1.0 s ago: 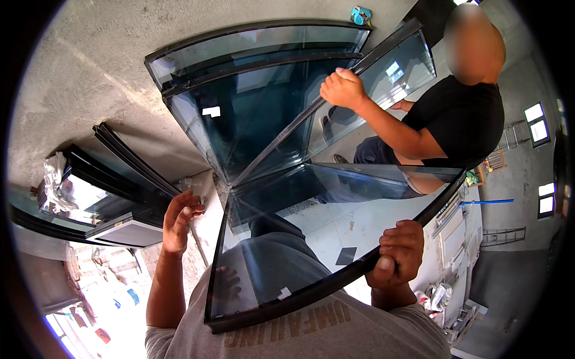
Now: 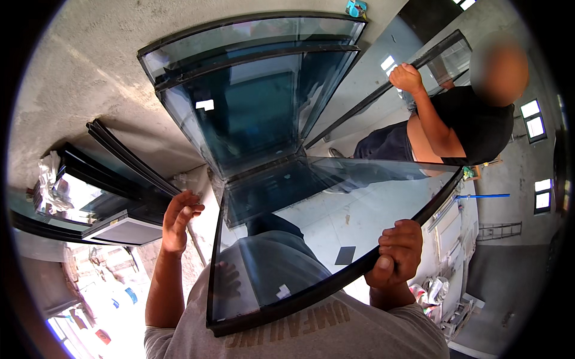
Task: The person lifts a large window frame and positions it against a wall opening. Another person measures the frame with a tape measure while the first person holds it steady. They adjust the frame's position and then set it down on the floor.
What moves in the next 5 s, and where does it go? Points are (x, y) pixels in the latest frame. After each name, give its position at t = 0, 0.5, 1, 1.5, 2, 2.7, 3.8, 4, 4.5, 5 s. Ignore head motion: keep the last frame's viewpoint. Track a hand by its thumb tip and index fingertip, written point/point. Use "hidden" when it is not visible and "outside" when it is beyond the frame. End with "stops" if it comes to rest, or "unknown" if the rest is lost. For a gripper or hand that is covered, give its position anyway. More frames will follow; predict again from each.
large black-framed glass window panel: (310, 228) (304, 222) (302, 165) (246, 96) (228, 80) (233, 85) (216, 114) (216, 114) (216, 114) hidden
left hand: (187, 208)/(191, 193) (198, 228)/(208, 209) (144, 234)/(176, 193) (142, 174)/(134, 129) (138, 207)/(134, 177) (156, 266)/(153, 236) (222, 290)/(210, 278) (218, 308)/(210, 300) (245, 324)/(249, 319) (210, 309)/(216, 306)
right hand: (382, 255)/(386, 251) (382, 241)/(385, 239) (356, 149)/(367, 154) (299, 48)/(307, 50) (270, 30)/(280, 12) (257, 12)/outside (223, 223)/(221, 220) (208, 259)/(202, 254) (191, 292)/(188, 283) (145, 275)/(145, 269)

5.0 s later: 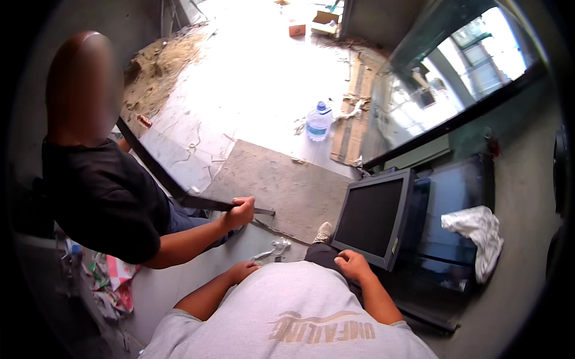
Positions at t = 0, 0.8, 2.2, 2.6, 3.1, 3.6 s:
left hand: (259, 270)/(258, 270) (269, 256)/(267, 263) (251, 169)/(247, 177) (184, 166)/(184, 174) (184, 169)/(187, 177) (192, 152)/(195, 158)
right hand: (338, 259)/(341, 256) (346, 194)/(348, 195) (352, 124)/(354, 126) (358, 120)/(360, 123) (348, 109)/(350, 112) (324, 93)/(328, 97)

